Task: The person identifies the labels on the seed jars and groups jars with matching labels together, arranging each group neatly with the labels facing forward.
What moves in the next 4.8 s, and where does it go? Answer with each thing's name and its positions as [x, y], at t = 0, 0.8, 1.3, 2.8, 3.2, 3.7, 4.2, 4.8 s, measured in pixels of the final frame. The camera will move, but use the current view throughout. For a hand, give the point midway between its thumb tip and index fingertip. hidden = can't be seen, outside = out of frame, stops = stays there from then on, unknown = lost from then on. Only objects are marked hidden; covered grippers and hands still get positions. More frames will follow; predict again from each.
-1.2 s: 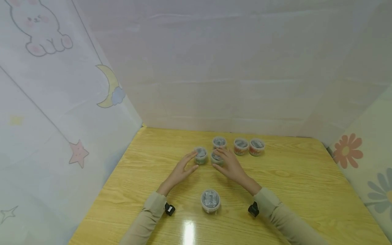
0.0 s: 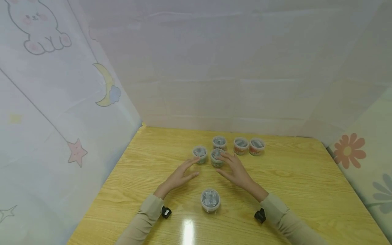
seed jar with purple label: [211, 201] [211, 201] [211, 201] [210, 201] [210, 200] [211, 198] [212, 195] [215, 189]
left hand: [203, 167] [204, 174] [206, 180] [210, 198] [210, 199] [211, 198] [213, 194] [215, 187]
right hand: [221, 165] [223, 171] [223, 176] [219, 197] [219, 202] [219, 199] [220, 194] [221, 189]

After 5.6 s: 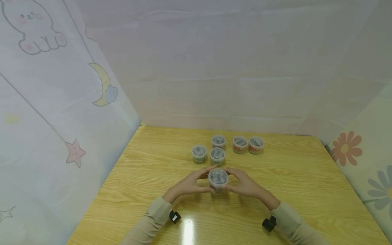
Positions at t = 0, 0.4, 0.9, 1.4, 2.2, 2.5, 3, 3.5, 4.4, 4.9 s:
seed jar with purple label: [218, 181] [219, 177] [219, 172] [223, 169] [222, 166] [224, 166] [224, 167] [223, 165] stops
left hand: [218, 179] [220, 176] [220, 171] [220, 170] [221, 168] [222, 168] [222, 168] [222, 166] [221, 162] [221, 162]
right hand: [224, 180] [226, 175] [227, 171] [231, 168] [230, 165] [232, 164] stops

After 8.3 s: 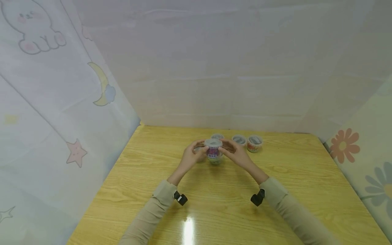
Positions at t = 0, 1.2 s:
seed jar with purple label: [213, 148] [210, 141]

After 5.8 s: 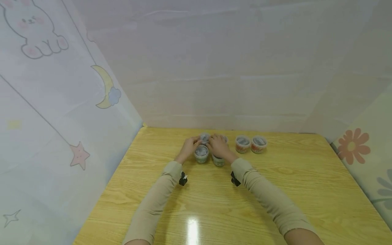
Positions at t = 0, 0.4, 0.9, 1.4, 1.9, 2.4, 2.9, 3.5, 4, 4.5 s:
left hand: [205, 139] [205, 138] [206, 138] [211, 138] [214, 140] unknown

